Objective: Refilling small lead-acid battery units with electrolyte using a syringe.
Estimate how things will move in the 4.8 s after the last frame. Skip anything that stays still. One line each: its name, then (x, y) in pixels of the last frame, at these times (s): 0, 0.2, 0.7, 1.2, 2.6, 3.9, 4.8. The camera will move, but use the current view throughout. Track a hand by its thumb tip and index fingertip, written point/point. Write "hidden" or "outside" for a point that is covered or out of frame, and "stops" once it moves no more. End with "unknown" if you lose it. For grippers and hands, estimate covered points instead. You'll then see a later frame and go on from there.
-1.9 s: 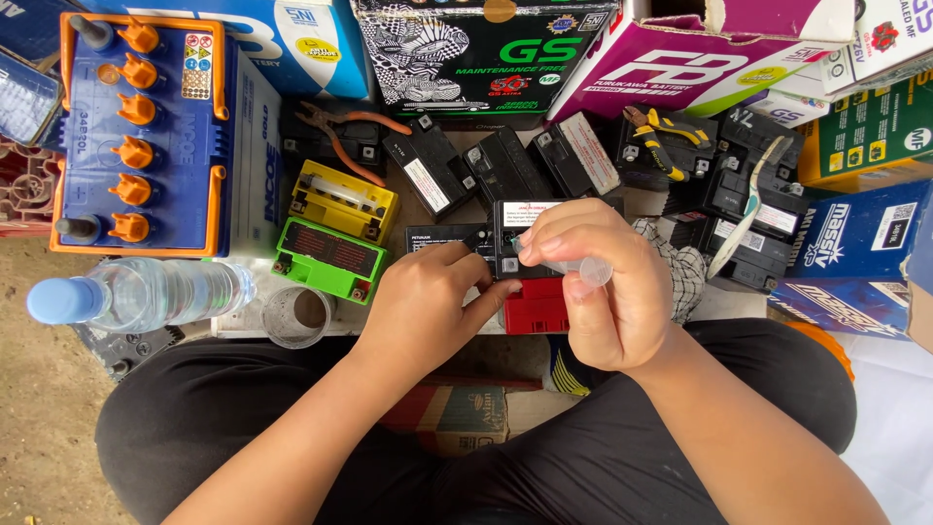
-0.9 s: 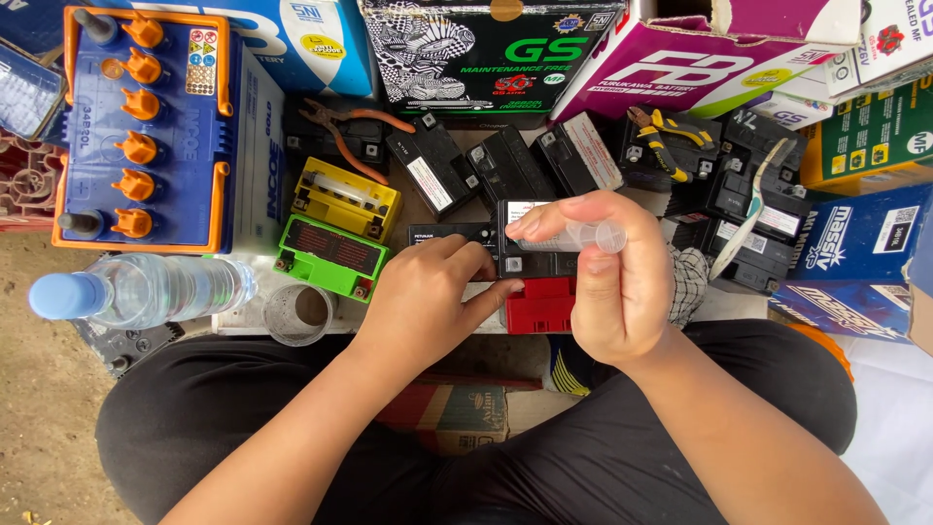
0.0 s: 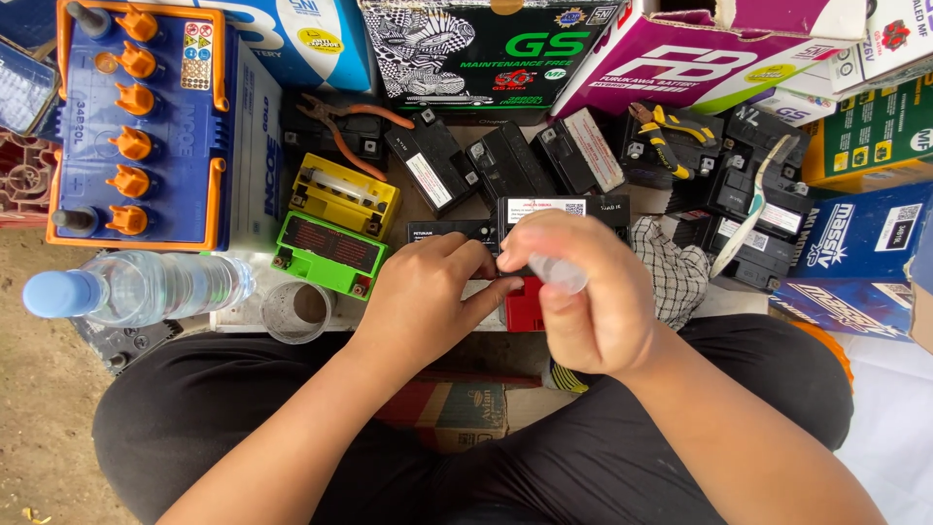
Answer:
clear plastic syringe with needle: (548, 268) (573, 234) (565, 214) (548, 260) (541, 232) (545, 218) (544, 210)
left hand: (505, 284)/(482, 279) (508, 284)/(479, 281) (508, 285)/(477, 283) (504, 284)/(481, 281) (521, 262)/(527, 223) (528, 251)/(533, 225) (530, 250)/(538, 217)
right hand: (560, 283)/(519, 233) (583, 251)/(561, 188) (598, 212)/(577, 160) (547, 266)/(534, 233) (540, 238)/(530, 209) (540, 232)/(536, 197) (543, 225)/(545, 191)

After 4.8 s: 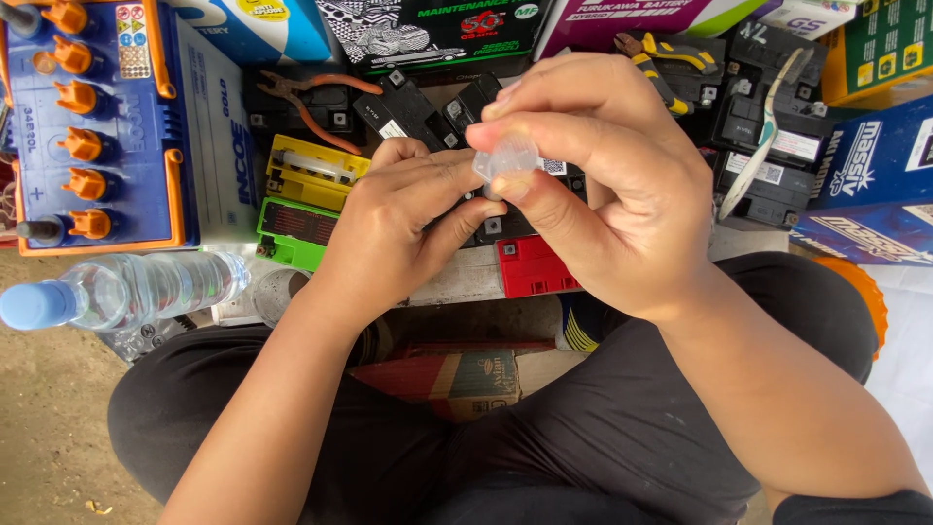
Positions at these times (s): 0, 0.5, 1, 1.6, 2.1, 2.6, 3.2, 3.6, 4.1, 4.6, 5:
clear plastic syringe with needle: (500, 163) (482, 153) (470, 155) (472, 161) (481, 170) (547, 204) (540, 218) (401, 313) (331, 335) (328, 332) (334, 322)
left hand: (498, 212)/(502, 174) (489, 208)/(498, 181) (487, 206)/(493, 178) (481, 208)/(490, 180) (490, 214)/(496, 186) (524, 231)/(536, 182) (506, 361)/(494, 336) (355, 322)/(390, 316) (307, 335)/(343, 341) (298, 328)/(337, 340) (310, 326)/(347, 324)
right hand: (490, 177)/(488, 139) (485, 175)/(475, 135) (494, 182)/(476, 142) (509, 194)/(485, 149) (524, 212)/(495, 159) (518, 257)/(534, 132) (558, 254)/(552, 208) (418, 360)/(384, 309) (377, 339)/(343, 317) (364, 337)/(345, 317) (376, 337)/(364, 323)

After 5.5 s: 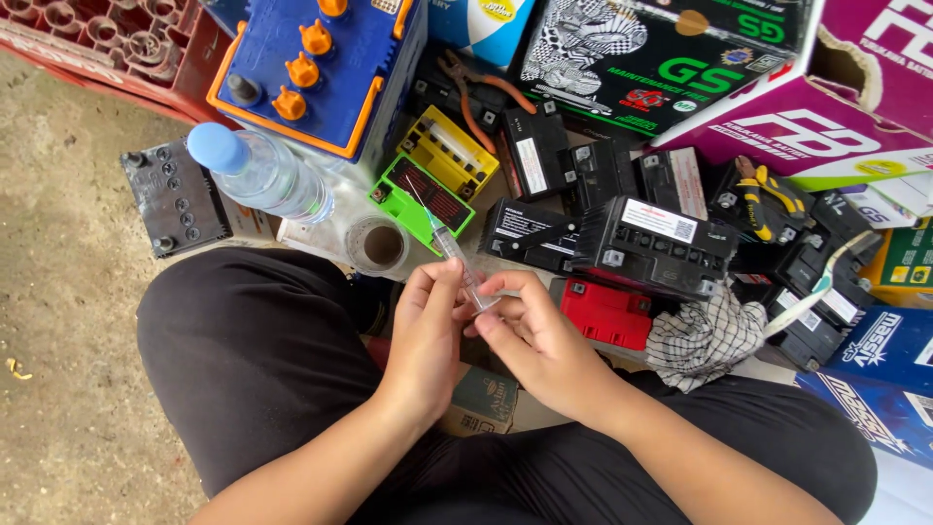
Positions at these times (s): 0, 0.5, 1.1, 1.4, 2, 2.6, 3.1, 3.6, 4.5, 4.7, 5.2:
clear plastic syringe with needle: (458, 265) (495, 234) (626, 290) (663, 312) (683, 349) (714, 357) (737, 362) (736, 317) (535, 214) (539, 212) (593, 209)
black and white checkered cloth: (703, 335) (703, 335) (703, 335) (693, 336) (837, 291) (652, 288) (659, 301) (866, 296) (729, 305) stops
left hand: (456, 260)/(465, 272) (468, 236)/(458, 232) (507, 280)/(511, 258) (514, 284)/(522, 255) (527, 317)/(526, 262) (548, 356)/(561, 303) (565, 370)/(588, 323) (515, 294)/(518, 242) (440, 211)/(438, 184) (444, 208)/(435, 182) (513, 239)/(524, 212)
right hand: (483, 329)/(479, 290) (525, 346)/(510, 308) (745, 305)/(770, 250) (703, 314)/(719, 259) (926, 316)/(924, 280) (638, 315)/(630, 257) (677, 301)/(669, 264) outside (734, 267)/(752, 239) (734, 269)/(754, 238) (734, 266)/(757, 230)

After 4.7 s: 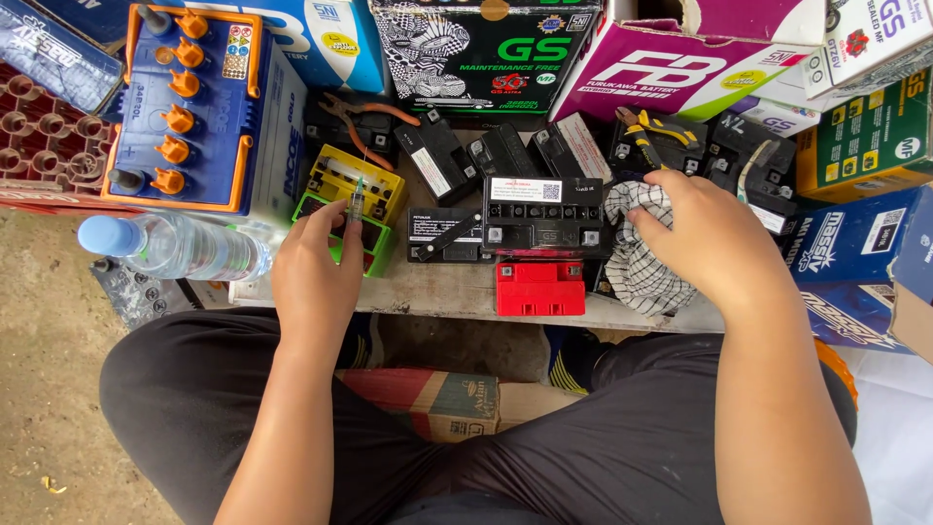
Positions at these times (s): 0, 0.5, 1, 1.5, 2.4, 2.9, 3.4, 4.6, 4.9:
black and white checkered cloth: (641, 251) (641, 247) (644, 244) (637, 216) (658, 215) stops
left hand: (354, 228)/(341, 207) (424, 241)/(424, 213) (434, 232)/(437, 219) (435, 222)/(438, 207) (471, 253)/(481, 240) (483, 255)/(481, 228) (490, 259)/(486, 226) (486, 262)/(484, 227) (446, 242)/(452, 215)
right hand: (640, 217)/(656, 182) (641, 214)/(658, 175) (638, 215)/(655, 175) (637, 176)/(650, 138) (488, 244)/(489, 230) (530, 208)/(527, 199) (508, 215)/(502, 204) (523, 220)/(507, 204) (523, 230)/(503, 218)

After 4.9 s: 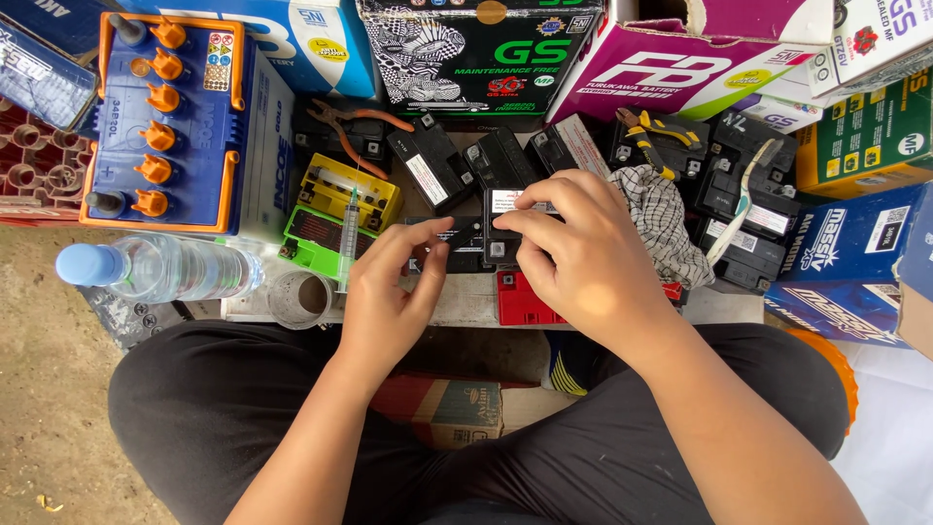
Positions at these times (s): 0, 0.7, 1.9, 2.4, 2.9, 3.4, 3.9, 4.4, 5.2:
black plastic battery cover strip: hidden (464, 244) (452, 212) (521, 229) (552, 214) (551, 220) (556, 219) (552, 220) (547, 219)
left hand: (444, 252)/(450, 225) (452, 280)/(456, 240) (425, 256)/(408, 215) (473, 261)/(467, 205) (478, 205)/(483, 165) (502, 227)/(503, 174) (500, 225)/(502, 169) (501, 225)/(505, 169) (489, 222)/(497, 163)
right hand: (524, 239)/(503, 227) (523, 242)/(502, 223) (530, 229)/(527, 175) (566, 228)/(560, 209) (620, 223)/(612, 202) (612, 232)/(604, 214) (627, 213)/(628, 173) (611, 225)/(608, 178) (609, 227)/(606, 181)

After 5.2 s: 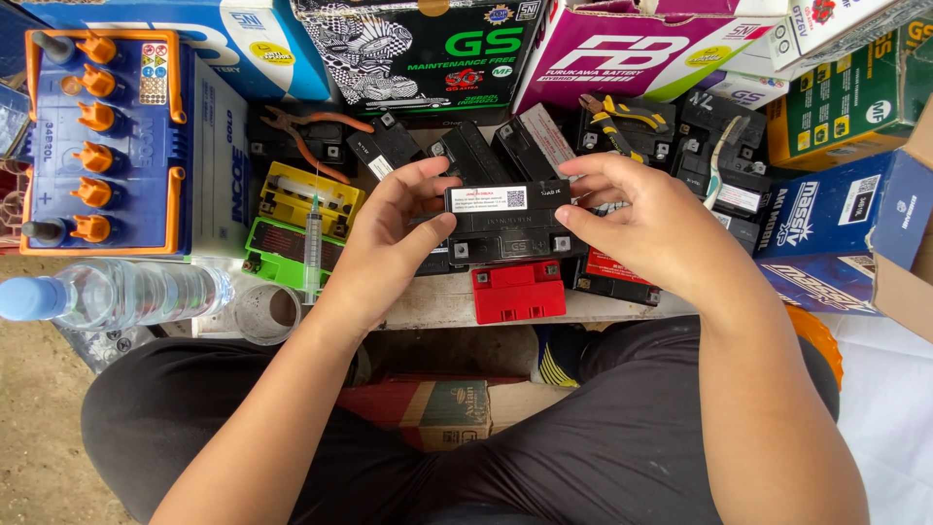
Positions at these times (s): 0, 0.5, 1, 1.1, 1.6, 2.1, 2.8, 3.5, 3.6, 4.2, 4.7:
black and white checkered cloth: hidden hidden hidden hidden (609, 193) (673, 198) (523, 199) (511, 202) (552, 209) (577, 199) (534, 200)
left hand: (446, 227)/(449, 165) (449, 229)/(449, 166) (453, 223)/(461, 174) (459, 226)/(463, 178) (472, 217)/(467, 174) (465, 219)/(464, 176) (463, 225)/(462, 180) (473, 221)/(470, 177) stops
right hand: (568, 223)/(563, 176) (568, 212)/(561, 171) (559, 215)/(554, 181) (558, 216)/(553, 181) (618, 250)/(636, 194) (683, 188)/(711, 170) (468, 234)/(484, 158) (490, 218)/(488, 145) (524, 209)/(529, 140) (543, 207)/(547, 141) (505, 217)/(494, 148)

